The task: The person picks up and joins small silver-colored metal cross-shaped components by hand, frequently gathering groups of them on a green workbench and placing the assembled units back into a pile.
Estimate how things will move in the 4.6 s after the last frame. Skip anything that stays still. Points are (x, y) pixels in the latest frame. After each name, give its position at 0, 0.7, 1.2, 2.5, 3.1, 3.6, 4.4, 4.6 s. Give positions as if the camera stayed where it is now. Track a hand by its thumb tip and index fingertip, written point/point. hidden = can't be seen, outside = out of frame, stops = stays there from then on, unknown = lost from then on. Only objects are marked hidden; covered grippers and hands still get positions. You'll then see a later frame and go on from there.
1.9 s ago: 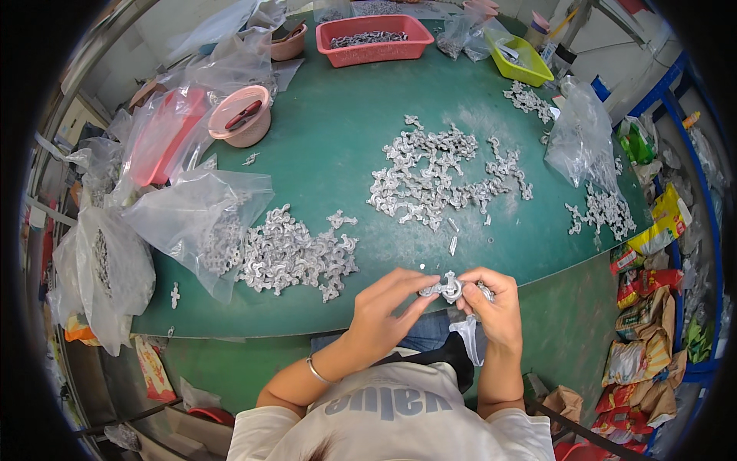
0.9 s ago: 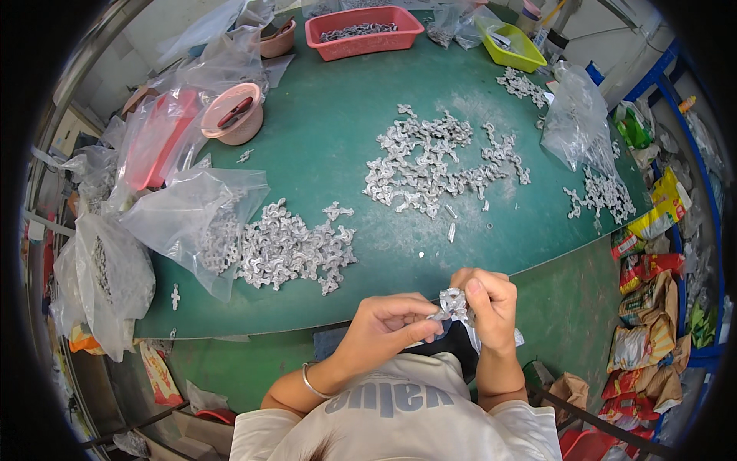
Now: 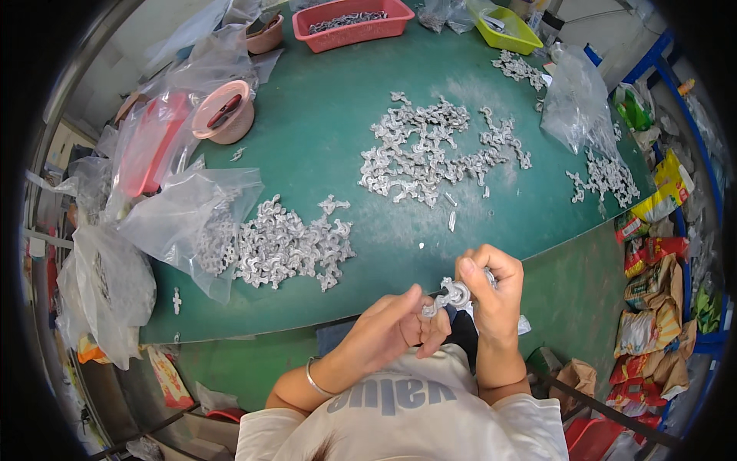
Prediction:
silver metal cross-shaped piece: (454, 295) (459, 305) (476, 286) hidden hidden hidden hidden hidden
handful of small metal bits: (489, 279) hidden hidden (501, 187) (486, 157) (494, 139) (536, 130) (535, 140)
left hand: (416, 286)/(445, 325) (438, 317)/(459, 345) (456, 312)/(454, 303) (432, 225)/(445, 210) (441, 163)/(453, 159) (444, 137)/(446, 141) (463, 197)/(471, 163) (439, 209)/(450, 174)
right hand: (457, 262)/(473, 285) (456, 263)/(463, 290) (492, 254)/(483, 264) (489, 190)/(485, 183) (469, 156)/(463, 145) (476, 139)/(472, 132) (525, 126)/(523, 122) (508, 145)/(508, 134)

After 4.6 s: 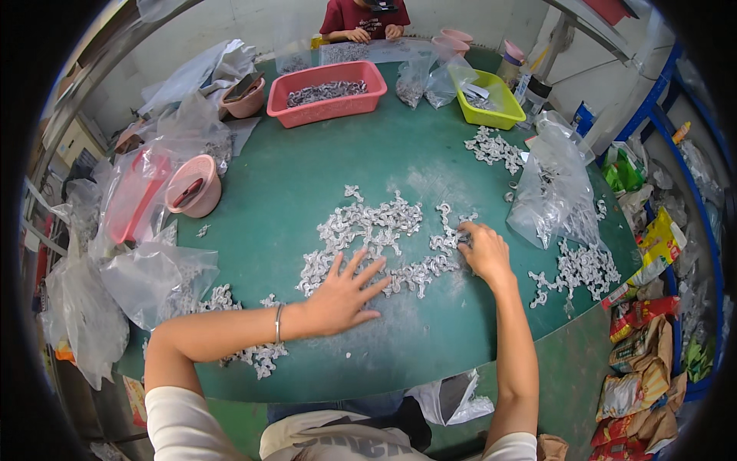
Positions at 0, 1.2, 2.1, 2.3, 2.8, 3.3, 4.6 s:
handful of small metal bits: (489, 243) (403, 394) (478, 311) (424, 382) (410, 407) (399, 404) (412, 388)
silver metal cross-shaped piece: (466, 230) (358, 384) hidden hidden hidden hidden hidden
silver metal cross-shaped piece: hidden hidden (463, 281) (399, 353) (380, 387) (374, 383) hidden
left hand: (376, 315)/(390, 281) (347, 396)/(357, 370) (314, 360)/(321, 341) (360, 372)/(368, 345) (357, 396)/(358, 378) (347, 386)/(346, 382) (361, 375)/(363, 351)
right hand: (464, 244)/(466, 231) (374, 391)/(374, 394) (474, 285)/(472, 285) (415, 352)/(392, 351) (403, 379)/(394, 391) (388, 377)/(386, 394) (400, 353)/(400, 368)

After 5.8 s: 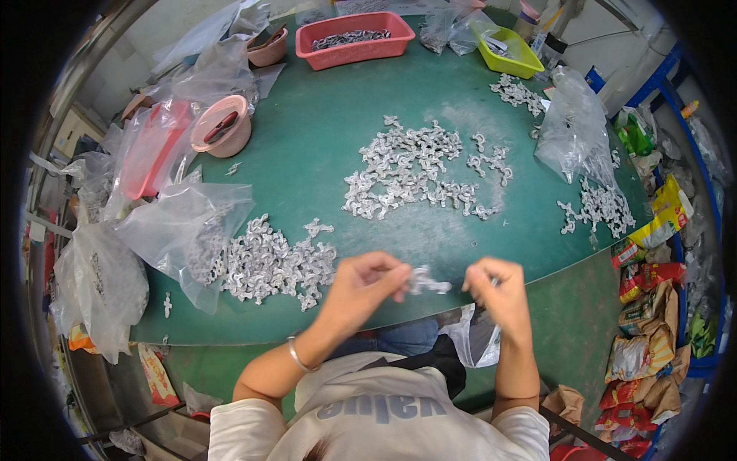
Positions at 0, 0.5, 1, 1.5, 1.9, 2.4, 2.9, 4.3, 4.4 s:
handful of small metal bits: (493, 282) (509, 219) (490, 262) (470, 301) (466, 303) (514, 238) hidden (463, 306) (462, 306)
silver metal cross-shaped piece: (485, 212) (495, 211) (454, 245) (438, 278) (439, 281) (379, 282) (361, 282) hidden hidden
silver metal cross-shaped piece: hidden hidden hidden (505, 175) (505, 175) (505, 175) (502, 184) (435, 281) (434, 281)
left hand: (407, 272)/(411, 279) (350, 269)/(345, 255) (414, 281)/(419, 249) (420, 284)/(424, 275) (425, 280)/(426, 288) (366, 278)/(361, 278) (357, 279)/(354, 263) (417, 273)/(420, 282) (415, 271)/(420, 282)
right hand: (469, 268)/(469, 290) (497, 216)/(503, 211) (474, 241)/(469, 260) (466, 267)/(456, 288) (466, 271)/(457, 294) (493, 232)/(499, 225) (514, 187)/(518, 194) (462, 272)/(450, 300) (462, 273)/(449, 301)

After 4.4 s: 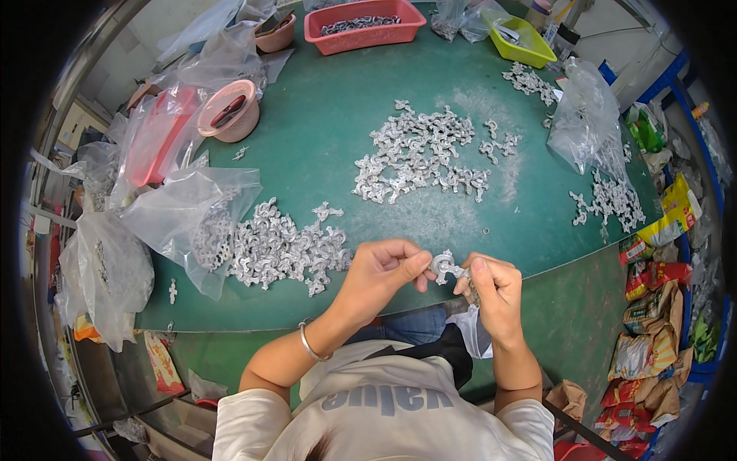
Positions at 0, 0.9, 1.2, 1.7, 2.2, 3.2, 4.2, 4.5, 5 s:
handful of small metal bits: (473, 294) (504, 231) (502, 239) (500, 253) (490, 293) (492, 295) (492, 314) (494, 314) (497, 310)
silver metal cross-shaped piece: (446, 266) (367, 270) (367, 270) hidden hidden hidden hidden hidden hidden
silver metal cross-shaped piece: hidden (480, 183) (482, 183) (465, 232) (443, 286) (451, 277) (448, 291) stops
left hand: (426, 256)/(431, 268) (361, 256)/(355, 251) (366, 257)/(367, 241) (401, 290)/(415, 266) (429, 282)/(437, 273) (427, 274)/(441, 263) (430, 294)/(441, 272) (430, 292)/(438, 262) (432, 288)/(439, 264)
right hand: (473, 260)/(460, 288) (478, 236)/(489, 218) (488, 198)/(494, 201) (486, 232)/(480, 248) (466, 280)/(465, 286) (473, 277)/(471, 289) (455, 304)/(475, 289) (457, 300)/(476, 286) (465, 294)/(477, 286)

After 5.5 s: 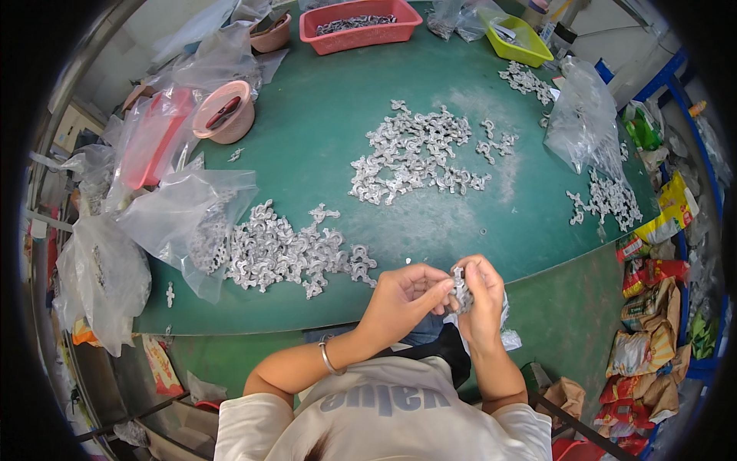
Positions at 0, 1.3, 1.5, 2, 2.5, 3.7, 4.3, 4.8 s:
handful of small metal bits: hidden (509, 246) (497, 274) (497, 306) (493, 310) (485, 271) (485, 300) (490, 314)
silver metal cross-shaped piece: (478, 181) (464, 236) (444, 273) (445, 308) (445, 307) hidden hidden hidden
silver metal cross-shaped piece: hidden hidden hidden hidden hidden (459, 245) (430, 289) (437, 306)
left hand: (448, 285)/(452, 284) (439, 273)/(439, 237) (434, 288)/(441, 254) (432, 288)/(437, 300) (433, 285)/(437, 299) (398, 278)/(403, 244) (412, 297)/(416, 280) (415, 313)/(422, 300)
right hand: (467, 264)/(457, 270) (486, 238)/(484, 235) (470, 268)/(469, 260) (472, 297)/(470, 301) (468, 299)/(466, 304) (475, 243)/(464, 256) (452, 298)/(452, 282) (460, 307)/(463, 297)

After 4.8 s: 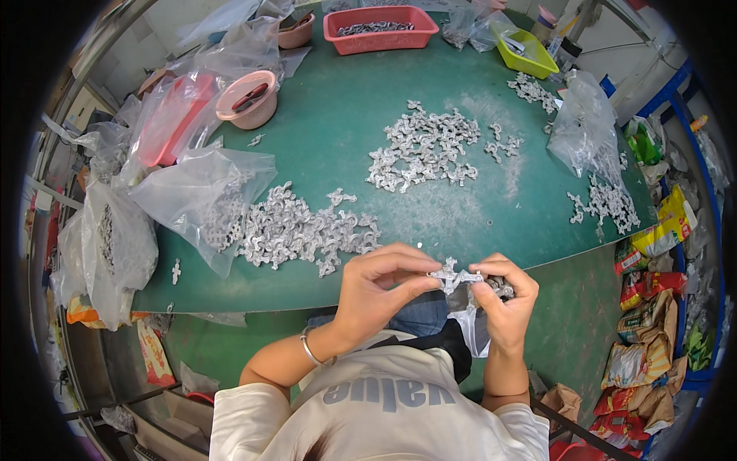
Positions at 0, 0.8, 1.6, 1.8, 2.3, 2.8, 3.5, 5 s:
handful of small metal bits: (500, 287) (487, 253) (487, 282) (491, 288) (489, 304) (487, 307) (486, 305) (438, 264)
silver metal cross-shaped piece: (450, 277) (411, 254) hidden hidden hidden hidden hidden hidden
silver metal cross-shaped piece: hidden hidden (442, 260) (446, 265) (449, 278) (447, 278) (448, 273) hidden
left hand: (431, 282)/(437, 269) (397, 239)/(399, 252) (429, 237)/(430, 255) (433, 242)/(433, 260) (438, 251)/(439, 266) (438, 250)/(438, 268) (439, 243)/(437, 265) (388, 253)/(388, 225)
right hand: (471, 281)/(474, 270) (464, 248)/(463, 247) (460, 275)/(458, 279) (464, 283)/(461, 288) (461, 301)/(462, 299) (457, 303)/(461, 299) (455, 300)/(462, 297) (416, 261)/(412, 249)

